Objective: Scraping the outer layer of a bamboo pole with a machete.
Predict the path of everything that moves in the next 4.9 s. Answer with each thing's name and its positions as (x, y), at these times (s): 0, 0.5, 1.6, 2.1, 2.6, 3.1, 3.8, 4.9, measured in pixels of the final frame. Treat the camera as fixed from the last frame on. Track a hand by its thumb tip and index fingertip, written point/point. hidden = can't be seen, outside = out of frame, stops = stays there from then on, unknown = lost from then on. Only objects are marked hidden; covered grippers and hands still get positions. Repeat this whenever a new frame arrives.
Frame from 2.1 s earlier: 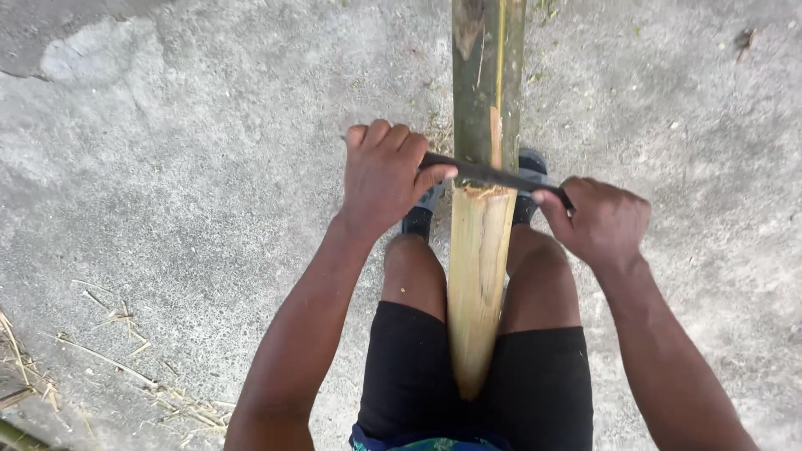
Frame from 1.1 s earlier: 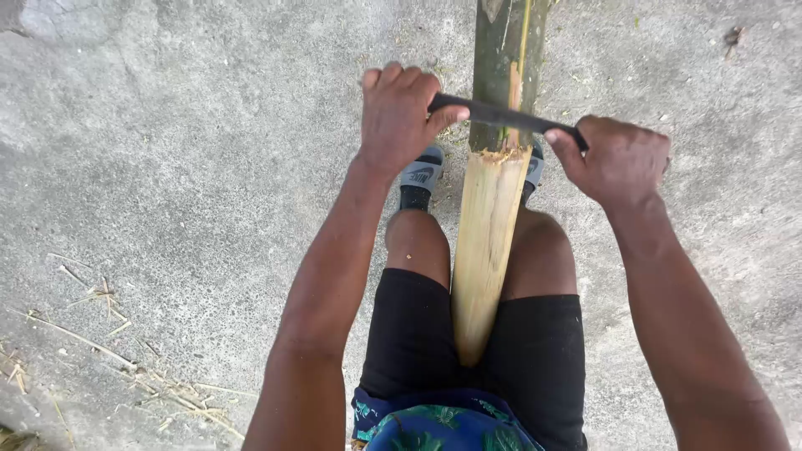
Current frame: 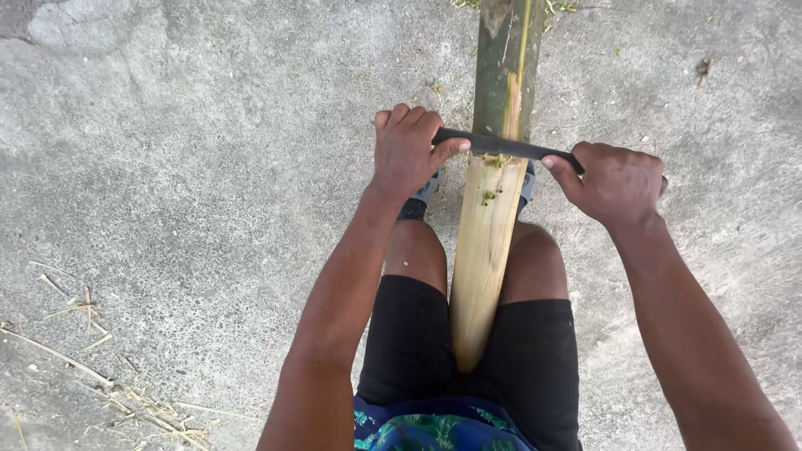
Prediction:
machete: (508, 148) (506, 105) (511, 155) (515, 111) (513, 103) (502, 65) (504, 134) (507, 129)
left hand: (469, 149)/(435, 139) (466, 114)/(430, 104) (478, 146)/(441, 138) (488, 105)/(449, 88) (475, 101)/(434, 89) (454, 76)/(417, 70) (459, 141)/(428, 128) (468, 119)/(433, 107)
right hand: (545, 161)/(588, 178) (547, 128)/(589, 152) (551, 170)/(584, 195) (553, 133)/(578, 160) (549, 125)/(583, 155) (540, 78)/(585, 91) (534, 145)/(578, 158) (543, 140)/(578, 169)

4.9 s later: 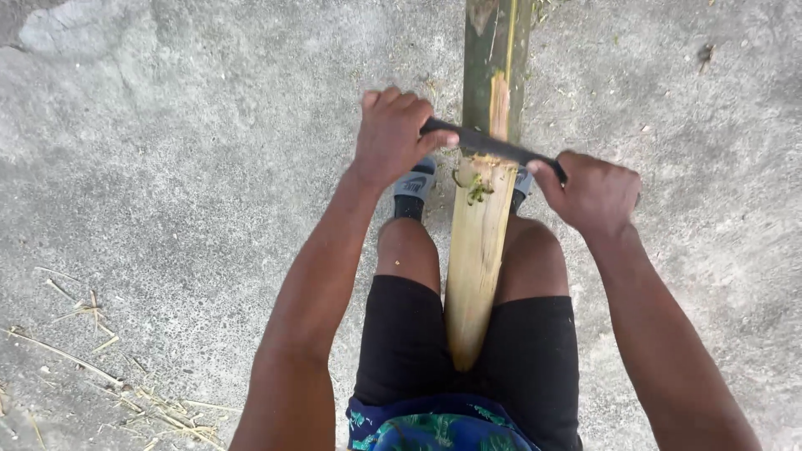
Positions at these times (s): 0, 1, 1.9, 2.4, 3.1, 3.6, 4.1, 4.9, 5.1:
machete: (496, 148) (491, 149) (485, 146) (486, 141) (483, 138) (483, 141) (483, 157) (492, 185) (492, 191)
left hand: (456, 141)/(422, 128) (466, 140)/(433, 115) (461, 132)/(431, 107) (459, 137)/(428, 111) (456, 133)/(426, 112) (457, 138)/(425, 113) (450, 150)/(421, 127) (433, 182)/(420, 163) (427, 171)/(417, 156)
right hand: (533, 158)/(569, 184) (526, 170)/(553, 193) (519, 172)/(544, 199) (516, 179)/(537, 207) (519, 173)/(544, 201) (519, 175)/(544, 198) (520, 177)/(547, 204) (530, 203)/(554, 193) (555, 206)/(571, 196)

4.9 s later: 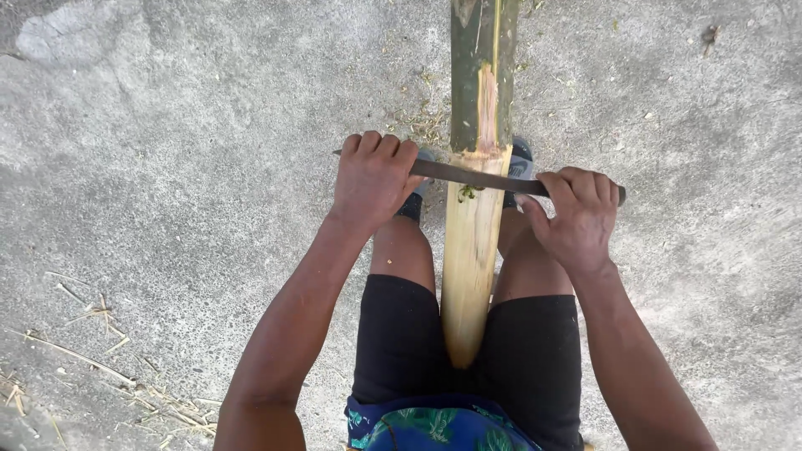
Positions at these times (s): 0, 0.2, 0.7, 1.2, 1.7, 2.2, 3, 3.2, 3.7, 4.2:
machete: (480, 179) (482, 184) (481, 167) (481, 148) (481, 156) (483, 104) (493, 103) (496, 54) (503, 135) (501, 159)
left hand: (420, 178)/(405, 160) (413, 166)/(402, 152) (417, 130)/(401, 134) (405, 123)/(401, 126) (403, 120)/(403, 121) (401, 61)/(402, 60) (405, 84)/(400, 88) (398, 30)/(394, 38) (412, 117)/(408, 120) (419, 155)/(415, 153)
right hand: (520, 196)/(544, 184) (546, 196)/(562, 185) (545, 172)/(562, 191) (547, 152)/(566, 172) (547, 167)/(561, 181) (548, 128)/(560, 135) (566, 99)/(587, 124) (586, 45)/(600, 77) (561, 127)/(593, 142) (573, 159)/(579, 170)

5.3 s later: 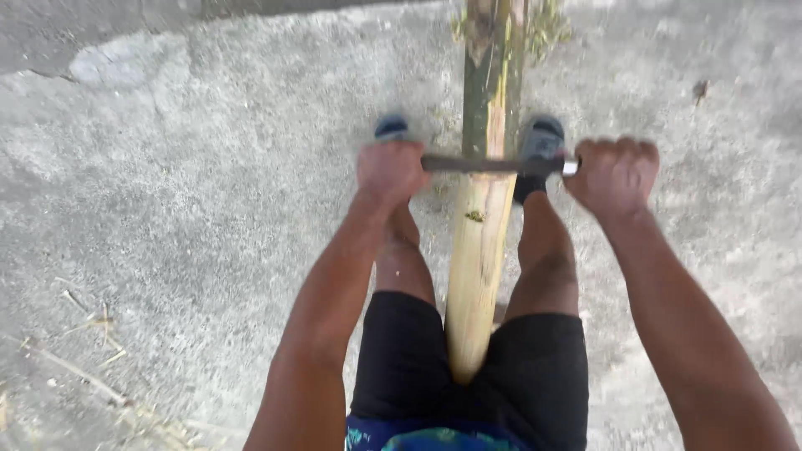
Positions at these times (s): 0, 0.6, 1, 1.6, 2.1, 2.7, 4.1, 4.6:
machete: (499, 165) (498, 97) (498, 81) (473, 138) (500, 97) (461, 154) (460, 157) (456, 171)
left hand: (420, 170)/(416, 163) (414, 87)/(411, 82) (429, 69)/(422, 31) (526, 261)/(505, 260) (527, 263)/(507, 261) (531, 260)/(513, 256) (529, 257)/(509, 256) (536, 263)/(514, 260)
right hand: (557, 145)/(590, 164) (583, 94)/(590, 107) (572, 90)/(587, 100) (546, 143)/(561, 144) (544, 155)/(558, 154) (521, 169)/(532, 178) (518, 182)/(529, 182) (525, 181)/(536, 179)

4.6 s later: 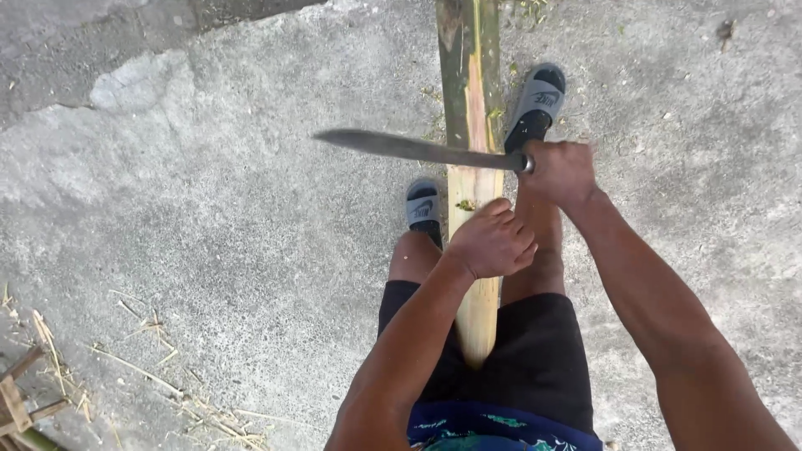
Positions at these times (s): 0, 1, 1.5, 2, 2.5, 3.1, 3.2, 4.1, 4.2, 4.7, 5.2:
machete: (451, 155) (451, 144) (463, 94) (484, 76) (497, 65) (474, 69) (456, 95) (482, 53) (477, 61) (451, 115) (454, 120)
right hand: (523, 158)/(534, 155) (521, 147)/(534, 146) (527, 129)/(538, 129) (539, 127)/(549, 126) (532, 117)/(554, 112) (510, 92)/(528, 112) (507, 113)/(530, 128) (517, 78)/(541, 99) (512, 83)/(535, 105) (504, 125)/(530, 137) (505, 131)/(530, 143)

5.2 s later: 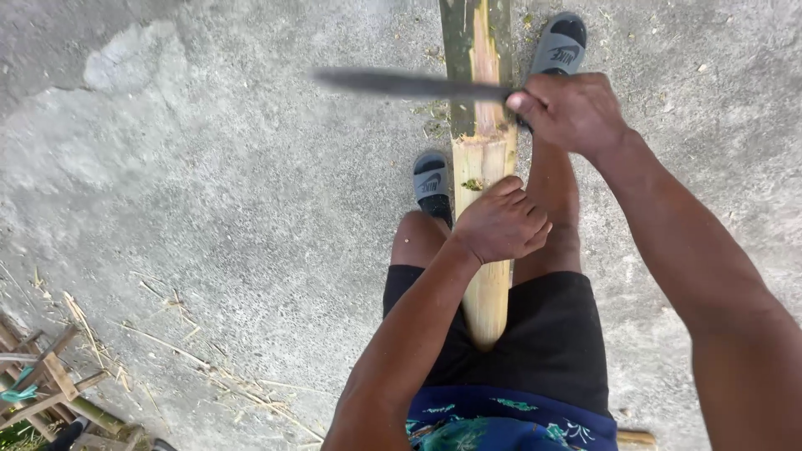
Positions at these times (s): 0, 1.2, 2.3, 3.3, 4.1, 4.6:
machete: (459, 90) (478, 58) (454, 109) (461, 104) (468, 82) (487, 53)
right hand: (516, 102)/(543, 114) (526, 96)/(552, 115) (511, 121)/(539, 128) (518, 120)/(539, 134) (519, 122)/(536, 136) (528, 117)/(541, 133)

